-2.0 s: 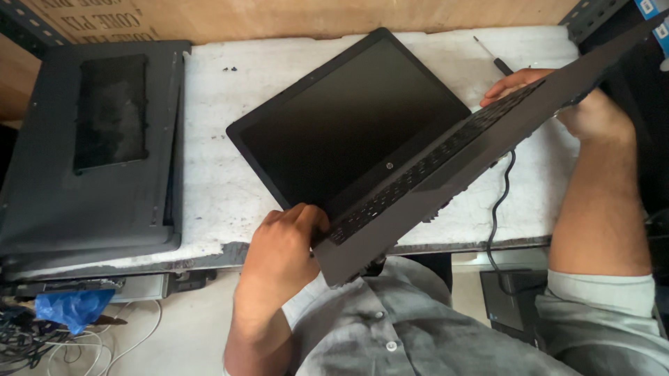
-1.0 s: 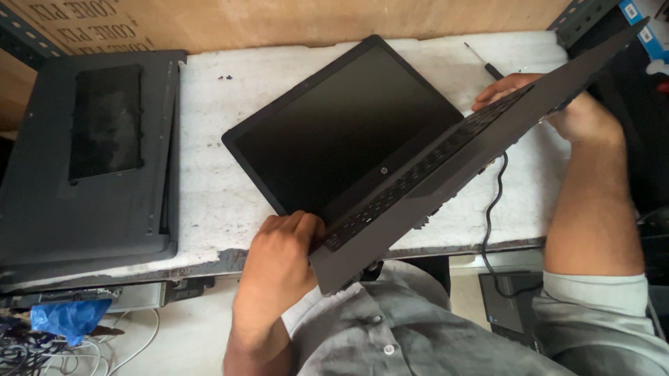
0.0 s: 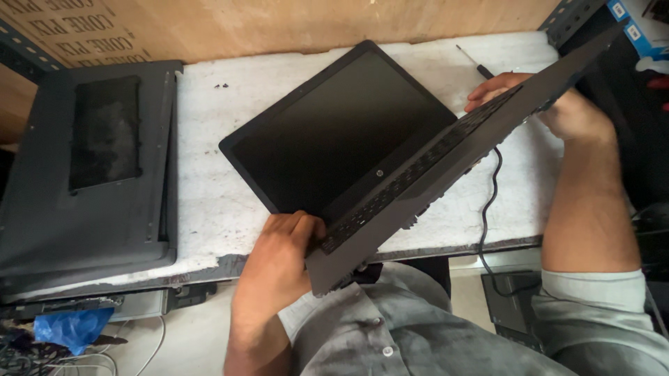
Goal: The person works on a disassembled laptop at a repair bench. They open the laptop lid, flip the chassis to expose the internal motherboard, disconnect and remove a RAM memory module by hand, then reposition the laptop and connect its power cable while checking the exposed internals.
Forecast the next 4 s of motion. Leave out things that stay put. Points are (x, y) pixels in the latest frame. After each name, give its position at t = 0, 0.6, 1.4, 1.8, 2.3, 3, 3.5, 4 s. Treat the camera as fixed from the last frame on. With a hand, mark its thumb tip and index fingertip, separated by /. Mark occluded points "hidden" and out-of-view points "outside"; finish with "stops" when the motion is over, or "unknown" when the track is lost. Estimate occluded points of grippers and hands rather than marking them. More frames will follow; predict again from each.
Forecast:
left hand: (329, 254)/(319, 236) (312, 251)/(316, 242) (303, 251)/(313, 239) (321, 255)/(315, 243) (322, 255)/(312, 241) (314, 282)/(312, 245) (296, 279)/(302, 232) (307, 276)/(309, 243)
right hand: (527, 87)/(487, 106) (526, 89)/(488, 105) (522, 88)/(485, 104) (517, 90)/(483, 103) (512, 88)/(481, 102) (525, 87)/(483, 104) (535, 86)/(483, 105) (518, 87)/(476, 110)

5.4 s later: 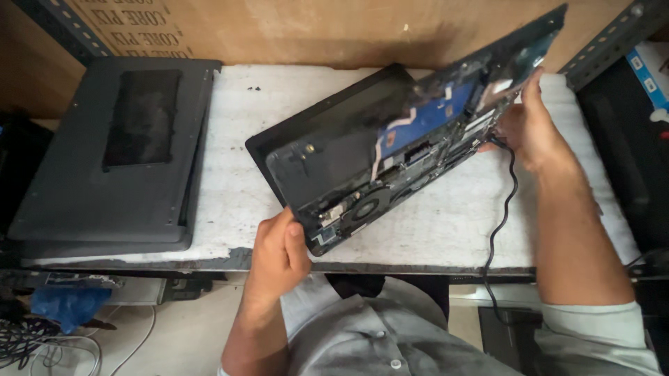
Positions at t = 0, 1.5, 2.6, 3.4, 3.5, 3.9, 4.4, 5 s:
open black HP laptop with exposed motherboard: (402, 146) (405, 143) (404, 142) (405, 138) (406, 138) (409, 136) (415, 135) (408, 137)
left hand: (299, 217)/(314, 199) (303, 218)/(307, 202) (294, 211)/(307, 199) (297, 207)/(314, 207) (298, 207)/(315, 206) (301, 205)/(316, 211) (256, 225)/(279, 181) (316, 224)/(302, 208)
right hand: (543, 70)/(477, 98) (526, 90)/(490, 107) (534, 85)/(502, 112) (515, 95)/(504, 134) (515, 95)/(506, 135) (516, 98)/(511, 136) (513, 98)/(505, 135) (510, 98)/(503, 134)

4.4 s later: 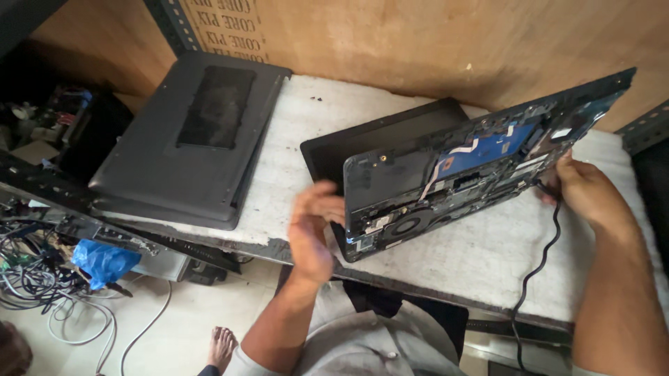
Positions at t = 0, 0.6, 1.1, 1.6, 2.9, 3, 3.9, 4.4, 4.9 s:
left hand: (299, 223)/(326, 188) (353, 233)/(344, 216) (345, 221)/(339, 210) (329, 204)/(333, 201) (334, 202)/(337, 200) (334, 201)/(338, 200) (172, 205)/(195, 157) (16, 269)/(41, 188) (322, 221)/(342, 194)

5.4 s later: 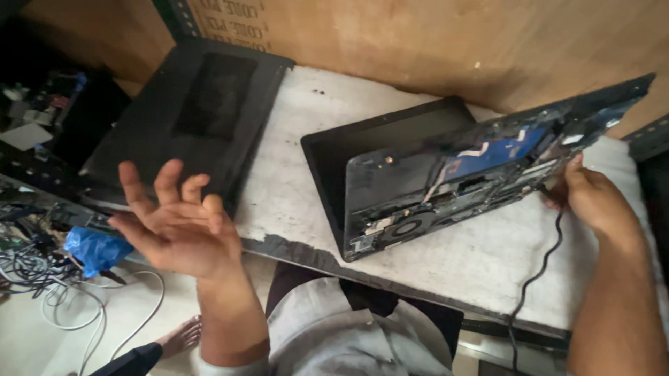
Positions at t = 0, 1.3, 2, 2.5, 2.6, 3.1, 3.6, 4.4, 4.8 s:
open black HP laptop with exposed motherboard: (462, 173) (450, 170) (465, 170) (466, 155) (466, 151) (454, 146) (451, 147) (450, 146) (444, 152)
left hand: (116, 225)/(126, 168) (337, 220)/(339, 218) (336, 204)/(344, 203) (325, 164)/(327, 177) (323, 158)/(325, 170) (320, 151)/(324, 168) (329, 166)/(318, 154) (366, 232)/(311, 142) (246, 158)/(240, 143)
right hand: (576, 157)/(557, 194) (569, 156)/(544, 192) (585, 164)/(558, 179) (587, 176)/(552, 190) (585, 175)/(551, 191) (569, 166)/(539, 185) (567, 167)/(543, 197) (567, 168)/(541, 204) (565, 170)/(538, 205)

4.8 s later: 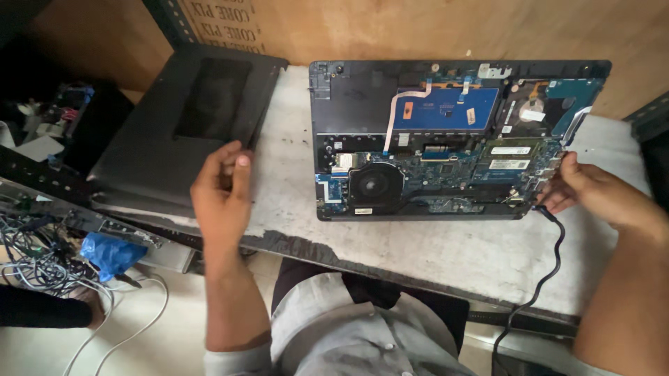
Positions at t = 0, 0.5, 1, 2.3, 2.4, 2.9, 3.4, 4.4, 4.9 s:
left hand: (245, 157)/(238, 143) (259, 165)/(261, 165) (286, 182)/(309, 151) (284, 190)/(330, 176) (285, 190)/(330, 176) (288, 195)/(327, 171) (289, 198)/(324, 170) (286, 200)/(319, 170) (302, 201)/(323, 167)
right hand: (568, 153)/(542, 191) (572, 154)/(546, 187) (592, 150)/(547, 177) outside/(587, 138) outside/(584, 141) outside/(596, 149) outside/(597, 158) outside/(594, 158) outside/(603, 155)

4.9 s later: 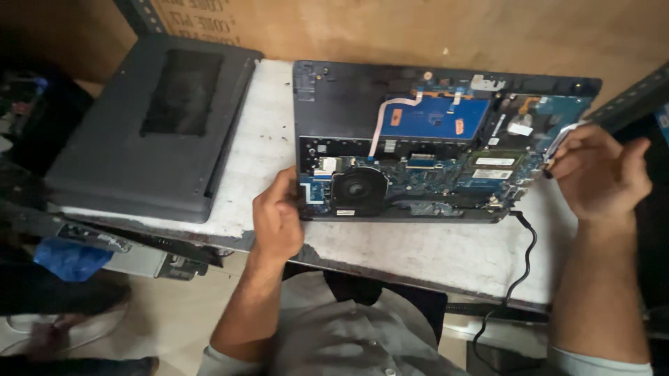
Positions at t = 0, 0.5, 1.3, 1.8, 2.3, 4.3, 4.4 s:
open black HP laptop with exposed motherboard: (429, 143) (444, 154) (451, 176) (463, 172) (447, 166) (442, 169) (441, 168)
left hand: (285, 204)/(305, 166) (325, 238)/(320, 187) (361, 252)/(357, 237) (366, 241)/(365, 233) (360, 231)/(360, 229) (350, 226)/(342, 233) (351, 225)/(345, 230)
right hand: (652, 147)/(572, 153) (592, 150)/(595, 147) (595, 122)/(593, 121) (601, 130)/(599, 122) (637, 162)/(647, 138) unknown

